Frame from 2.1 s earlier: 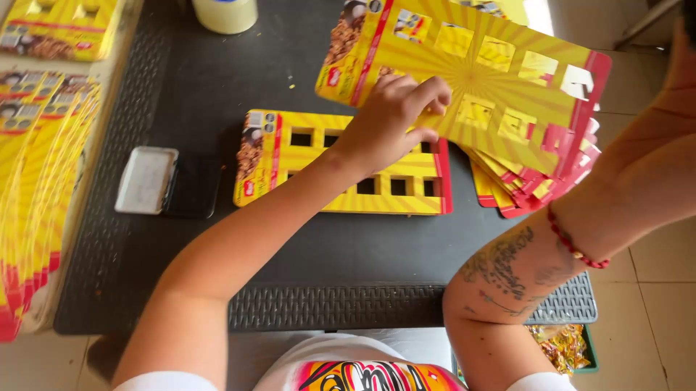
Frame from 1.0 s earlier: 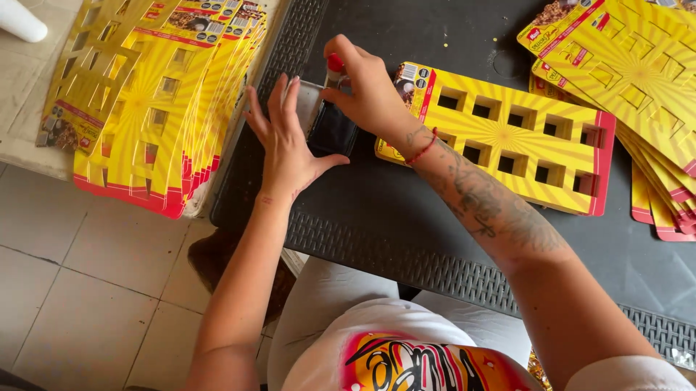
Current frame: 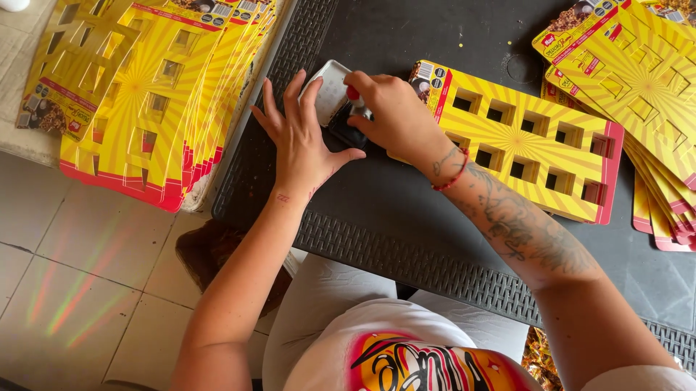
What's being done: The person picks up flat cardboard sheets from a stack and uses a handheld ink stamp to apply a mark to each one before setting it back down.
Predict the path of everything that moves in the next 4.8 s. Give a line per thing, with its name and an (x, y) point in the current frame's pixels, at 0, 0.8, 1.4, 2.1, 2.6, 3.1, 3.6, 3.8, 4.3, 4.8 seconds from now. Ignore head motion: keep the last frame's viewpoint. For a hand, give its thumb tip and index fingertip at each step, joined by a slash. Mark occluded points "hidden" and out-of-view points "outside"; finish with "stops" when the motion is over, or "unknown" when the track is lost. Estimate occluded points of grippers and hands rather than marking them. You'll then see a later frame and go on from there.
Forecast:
ink stamp with red knob: (357, 105) (387, 75) (490, 27) (475, 42) (467, 51) (460, 62) stops
left hand: (372, 150)/(318, 85) (371, 146)/(333, 96) (470, 210)/(490, 176) (486, 166)/(500, 168) (487, 164)/(499, 165) (487, 168)/(496, 171) (486, 167)/(493, 174) stops
right hand: (356, 119)/(353, 90) (374, 95)/(381, 62) (493, 10)/outside (475, 37)/(485, 14) (455, 59)/(477, 28) (446, 74)/(462, 40) (446, 76)/(460, 46) stops

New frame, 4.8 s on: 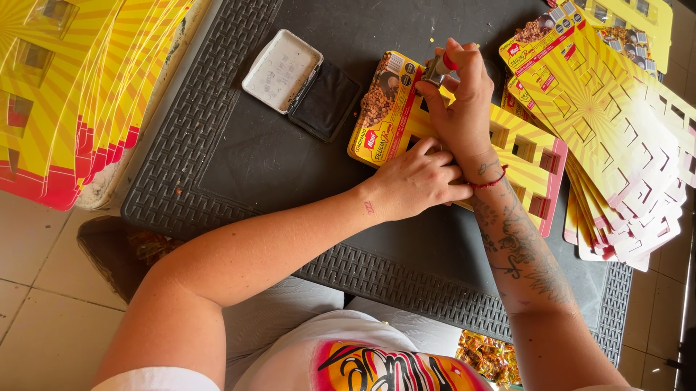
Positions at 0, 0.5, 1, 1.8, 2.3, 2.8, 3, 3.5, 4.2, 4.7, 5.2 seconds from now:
ink stamp with red knob: (439, 68) (442, 66) (441, 68) hidden hidden outside (545, 66) (313, 82) (316, 79) (469, 30) (458, 41)
yellow die-cut cardboard sheet: (457, 141) (457, 141) (457, 141) (456, 146) (625, 97) (592, 105) stops
left hand: (453, 183)/(459, 190) (454, 182)/(460, 188) (453, 182)/(461, 188) (443, 203)/(481, 164) (577, 142)/(625, 124) (477, 103)/(517, 59) (359, 125)/(356, 16) (339, 140)/(303, 35) (335, 133)/(299, 43) (425, 214)/(438, 175) (457, 183)/(472, 178)

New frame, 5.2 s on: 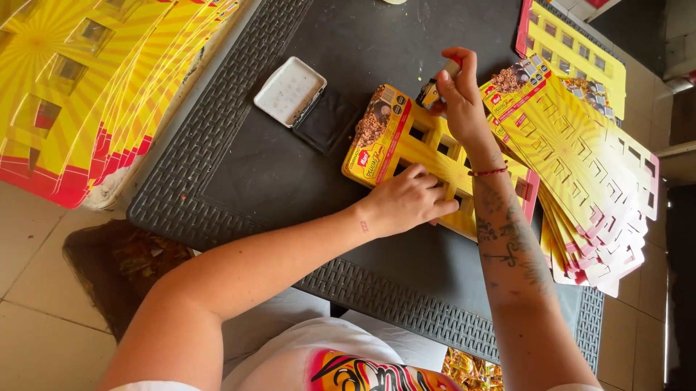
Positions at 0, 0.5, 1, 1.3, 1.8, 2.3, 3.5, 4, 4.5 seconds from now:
ink stamp with red knob: (438, 83) (427, 87) (423, 93) (422, 95) (423, 98) (423, 98) (423, 97) (423, 97) (648, 82)
right hand: (444, 69)/(441, 59) (424, 80)/(429, 68) (413, 102)/(421, 87) (413, 102)/(422, 88) (412, 104)/(424, 91) (411, 103)/(424, 91) (409, 105)/(424, 92) (410, 104)/(424, 90) (644, 71)/(689, 62)

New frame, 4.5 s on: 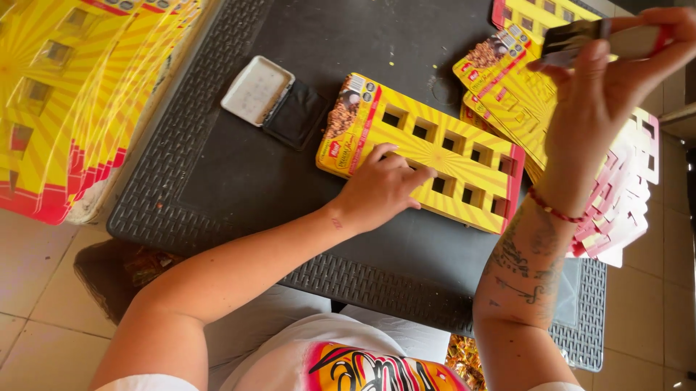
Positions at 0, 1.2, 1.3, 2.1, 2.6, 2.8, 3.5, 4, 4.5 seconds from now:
ink stamp with red knob: (604, 42) outside outside (299, 112) (328, 100) (412, 53) (399, 74) (392, 87) (390, 89)
yellow die-cut cardboard sheet: (424, 155) (539, 119) stops
left hand: (416, 201)/(429, 177) (483, 143)/(507, 117) (408, 99)/(430, 63) (289, 157)/(271, 47) (302, 153)/(269, 45) (400, 199)/(394, 157) (415, 188)/(432, 183) (414, 194)/(430, 187) (413, 194)/(425, 192)

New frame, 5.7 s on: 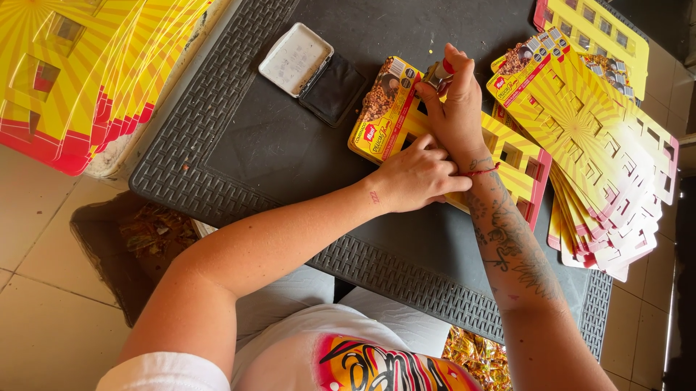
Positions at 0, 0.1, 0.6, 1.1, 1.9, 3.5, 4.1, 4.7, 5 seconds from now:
ink stamp with red knob: (437, 75) (438, 76) (438, 75) (480, 63) outside outside (502, 66) (345, 83) (329, 77)
yellow die-cut cardboard sheet: (450, 143) (450, 143) (450, 143) (450, 143) (503, 144) (594, 127) (585, 128) stops
left hand: (442, 186)/(457, 184) (443, 186)/(456, 184) (443, 189)/(456, 184) (448, 202)/(460, 181) (481, 200)/(503, 168) (568, 160)/(572, 149) (342, 134)/(346, 20) (334, 134)/(337, 28) (334, 131)/(324, 24)
right hand: (422, 82)/(446, 55) (422, 81)/(447, 54) (421, 82)/(446, 54) (464, 68)/(497, 46) outside outside (473, 77)/(520, 42) (327, 94)/(337, 58) (318, 92)/(321, 56)

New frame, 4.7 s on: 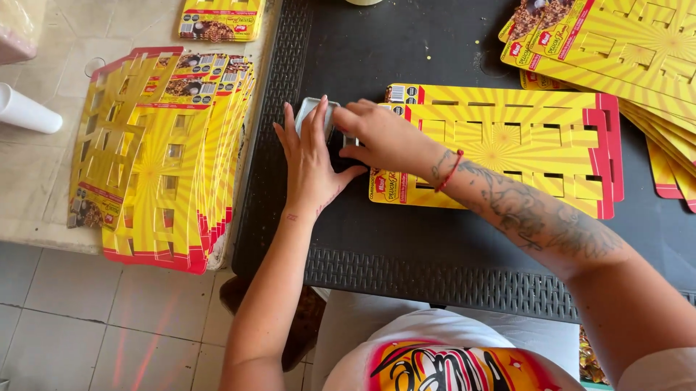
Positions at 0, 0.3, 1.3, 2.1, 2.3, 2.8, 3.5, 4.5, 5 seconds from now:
ink stamp with red knob: (350, 133) (335, 134) (469, 48) (435, 59) (430, 64) (425, 80) (426, 83) (512, 14) outside
yellow die-cut cardboard sheet: (492, 156) (492, 156) (498, 142) (492, 139) (492, 139) (492, 139) (492, 139) (492, 139) (493, 124)
left hand: (362, 174)/(324, 98) (361, 172)/(314, 100) (461, 199)/(472, 165) (472, 187)/(475, 168) (472, 189)/(473, 170) (472, 189)/(468, 172) (471, 189)/(470, 172) (477, 189)/(476, 170) (477, 175)/(492, 151)
right hand: (340, 147)/(336, 118) (332, 149)/(322, 123) (457, 53)/(487, 22) (425, 60)/(430, 33) (419, 73)/(420, 42) (417, 93)/(414, 67) (421, 95)/(417, 71) (489, 23)/outside outside

